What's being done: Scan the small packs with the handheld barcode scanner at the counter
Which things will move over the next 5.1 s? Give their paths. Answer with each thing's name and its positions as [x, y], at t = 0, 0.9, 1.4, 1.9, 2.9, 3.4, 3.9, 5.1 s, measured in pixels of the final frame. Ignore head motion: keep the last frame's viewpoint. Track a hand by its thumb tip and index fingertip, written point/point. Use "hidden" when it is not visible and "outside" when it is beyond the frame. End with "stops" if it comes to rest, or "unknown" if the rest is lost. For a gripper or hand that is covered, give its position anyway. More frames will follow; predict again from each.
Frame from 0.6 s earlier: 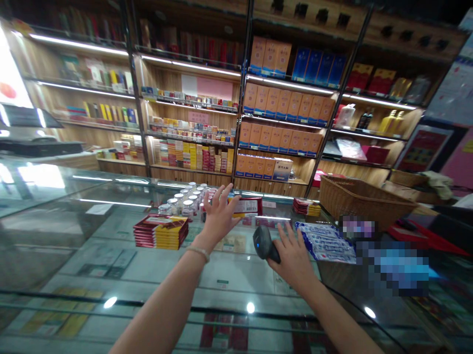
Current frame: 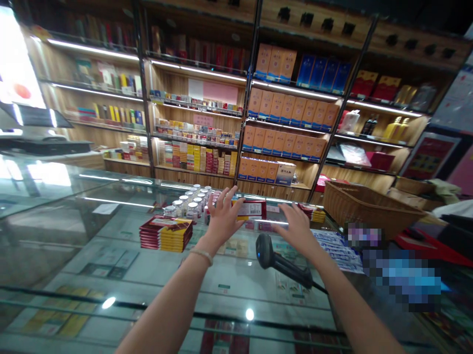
red and yellow flat pack: [250, 209] [258, 222] [271, 219] [264, 219] [261, 213] [236, 206] [177, 210] [169, 226]
left hand: [242, 220]/[244, 202] [250, 227]/[254, 207] [257, 215]/[254, 212] [256, 215]/[255, 220] [247, 220]/[249, 198] [216, 215]/[221, 190] [156, 221]/[165, 197] [149, 240]/[159, 215]
right hand: [273, 224]/[277, 207] [261, 234]/[261, 212] [267, 226]/[272, 207] [261, 226]/[264, 208] [272, 224]/[277, 206] [247, 221]/[254, 198] [187, 221]/[199, 203] [171, 240]/[187, 221]

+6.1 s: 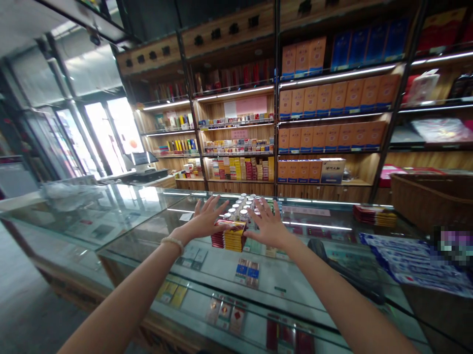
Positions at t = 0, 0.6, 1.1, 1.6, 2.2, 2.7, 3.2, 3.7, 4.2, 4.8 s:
red and yellow flat pack: [374, 208] [374, 208] [374, 208] [374, 208] [374, 208] [374, 208] [374, 208] [374, 208] [369, 203] [369, 190]
left hand: [229, 226]/[228, 202] [263, 214]/[260, 195] [292, 209]/[287, 192] [315, 203]/[308, 187] [348, 199]/[338, 185] [362, 200]/[350, 186] [366, 206]/[352, 194] [368, 210]/[353, 200] [367, 208]/[355, 204] [360, 196]/[353, 192]
right hand: [243, 232]/[248, 209] [288, 223]/[287, 202] [326, 218]/[324, 199] [353, 209]/[352, 193] [385, 203]/[387, 189] [387, 205]/[393, 193] [387, 209]/[390, 197] [385, 208]/[387, 199] [384, 207]/[389, 205] [388, 197]/[392, 194]

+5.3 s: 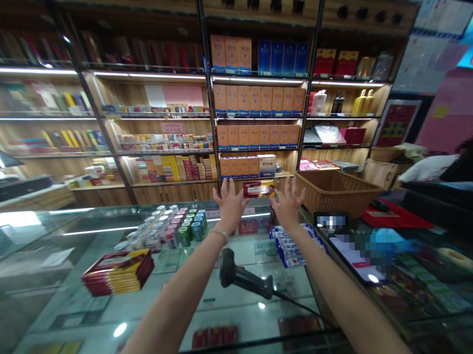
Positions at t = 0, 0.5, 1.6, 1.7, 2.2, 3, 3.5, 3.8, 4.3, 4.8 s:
red and yellow flat pack: [259, 189] [230, 205] [231, 220] [231, 221] [223, 226] [214, 230] [229, 239] [227, 235] [229, 231] [225, 230]
left hand: [247, 200]/[244, 191] [215, 217]/[213, 208] [212, 234]/[212, 226] [213, 234]/[212, 226] [222, 240]/[217, 218] [215, 235]/[213, 218] [231, 249]/[227, 227] [229, 250]/[221, 218] [221, 247]/[218, 220] [216, 243]/[213, 224]
right hand: [272, 197]/[274, 191] [244, 214]/[247, 206] [240, 224]/[241, 225] [241, 224]/[242, 226] [234, 228]/[234, 233] [222, 247]/[217, 237] [236, 241]/[234, 219] [237, 241]/[237, 221] [241, 240]/[241, 222] [235, 241]/[234, 217]

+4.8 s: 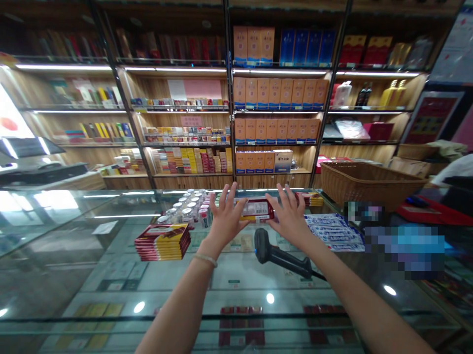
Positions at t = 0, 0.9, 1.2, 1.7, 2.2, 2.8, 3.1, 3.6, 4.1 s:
black handheld barcode scanner: [278, 256] [272, 246] [273, 238] [276, 239] [277, 236] [274, 240] [272, 246] [270, 252] [276, 256]
red and yellow flat pack: [256, 209] [249, 208] stops
right hand: [267, 219]/[267, 196] [269, 256]/[272, 244] [274, 248]/[273, 239] [275, 250]/[273, 236] [278, 247]/[276, 231] [276, 249]/[274, 239] [271, 255]/[273, 244] [262, 268]/[270, 248] [268, 215]/[268, 191]

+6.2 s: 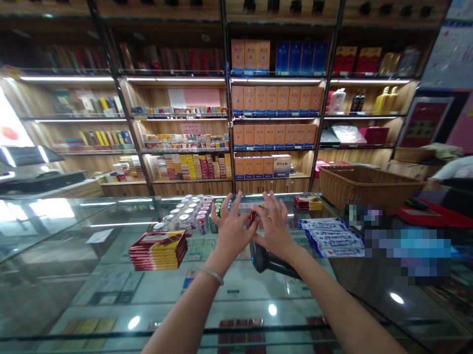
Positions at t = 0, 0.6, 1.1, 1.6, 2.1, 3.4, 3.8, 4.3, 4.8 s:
red and yellow flat pack: [252, 218] [253, 213] [257, 214] [259, 214] [259, 212] [153, 273] [151, 293] [150, 297] [146, 299]
left hand: [256, 220]/[252, 223] [246, 211]/[244, 217] [246, 211]/[245, 217] [252, 226]/[243, 199] [246, 221]/[242, 202] [125, 297]/[126, 260] [124, 316]/[130, 282] [126, 317]/[133, 287] [115, 316]/[124, 302]
right hand: [255, 227]/[253, 211] [264, 224]/[273, 197] [268, 221]/[271, 205] [273, 220]/[275, 205] [272, 219]/[274, 204] [166, 292]/[176, 256] [158, 312]/[173, 274] [159, 310]/[171, 283] [158, 315]/[166, 293]

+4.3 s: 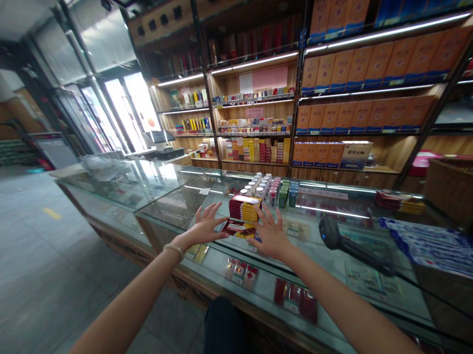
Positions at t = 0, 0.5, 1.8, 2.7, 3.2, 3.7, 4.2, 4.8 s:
red and yellow flat pack: [239, 229] [239, 229] [243, 218] [243, 218] [243, 218] [243, 218] [243, 218] hidden
left hand: [226, 235]/[228, 220] [224, 231]/[227, 226] [251, 219]/[254, 199] [315, 197]/[316, 181] [350, 188]/[348, 173] [376, 182]/[371, 166] [393, 188]/[389, 171] [387, 191]/[378, 179]
right hand: [248, 237]/[252, 225] [249, 240]/[251, 230] [274, 223]/[275, 199] [349, 200]/[353, 179] [397, 192]/[405, 173] [424, 189]/[442, 171] [416, 192]/[426, 175] [415, 197]/[421, 183]

